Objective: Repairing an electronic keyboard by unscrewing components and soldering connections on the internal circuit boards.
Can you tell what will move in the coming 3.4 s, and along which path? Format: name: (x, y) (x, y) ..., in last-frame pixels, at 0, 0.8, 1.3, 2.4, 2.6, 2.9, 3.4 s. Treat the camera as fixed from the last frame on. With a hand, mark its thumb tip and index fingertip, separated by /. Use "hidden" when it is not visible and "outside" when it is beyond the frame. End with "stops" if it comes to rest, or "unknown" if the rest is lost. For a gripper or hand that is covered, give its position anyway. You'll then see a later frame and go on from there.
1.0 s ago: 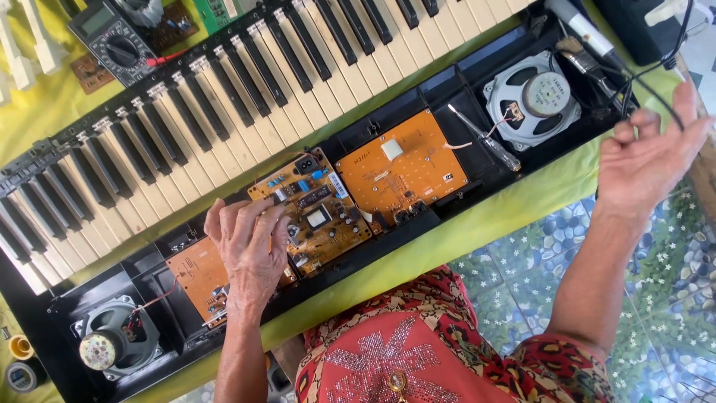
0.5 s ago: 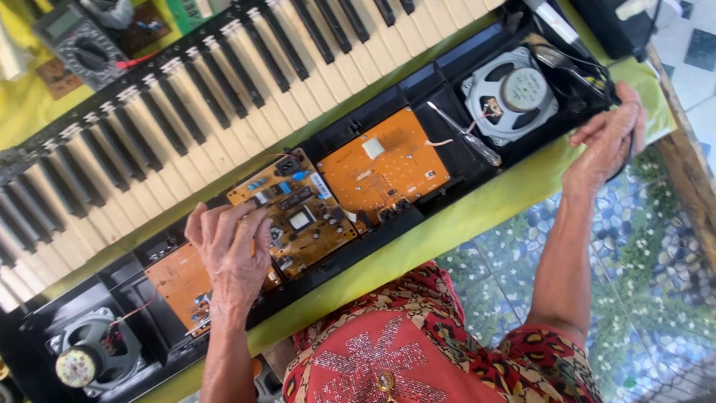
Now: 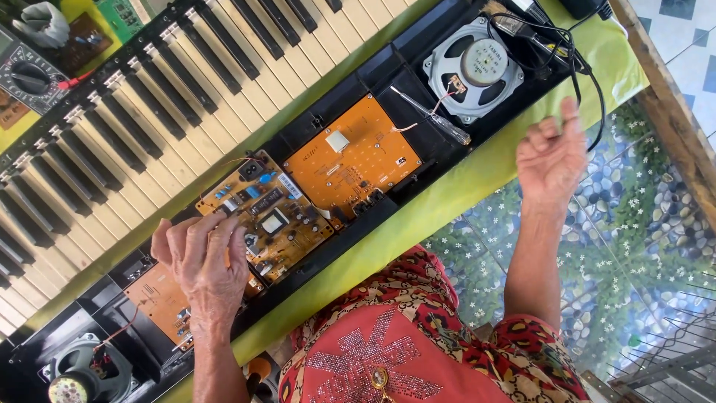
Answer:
black power cord: (593, 87) (564, 70) (560, 65) (563, 73) stops
left hand: (242, 220)/(234, 219) (268, 198)/(266, 196) (270, 186)/(269, 191) (289, 187)/(291, 194) stops
right hand: (573, 120)/(563, 103) (518, 70)/(527, 48) (527, 25)/(534, 21) (582, 65)/(592, 108) (601, 85)/(605, 129) (575, 91)/(580, 113) (441, 124)/(450, 122)

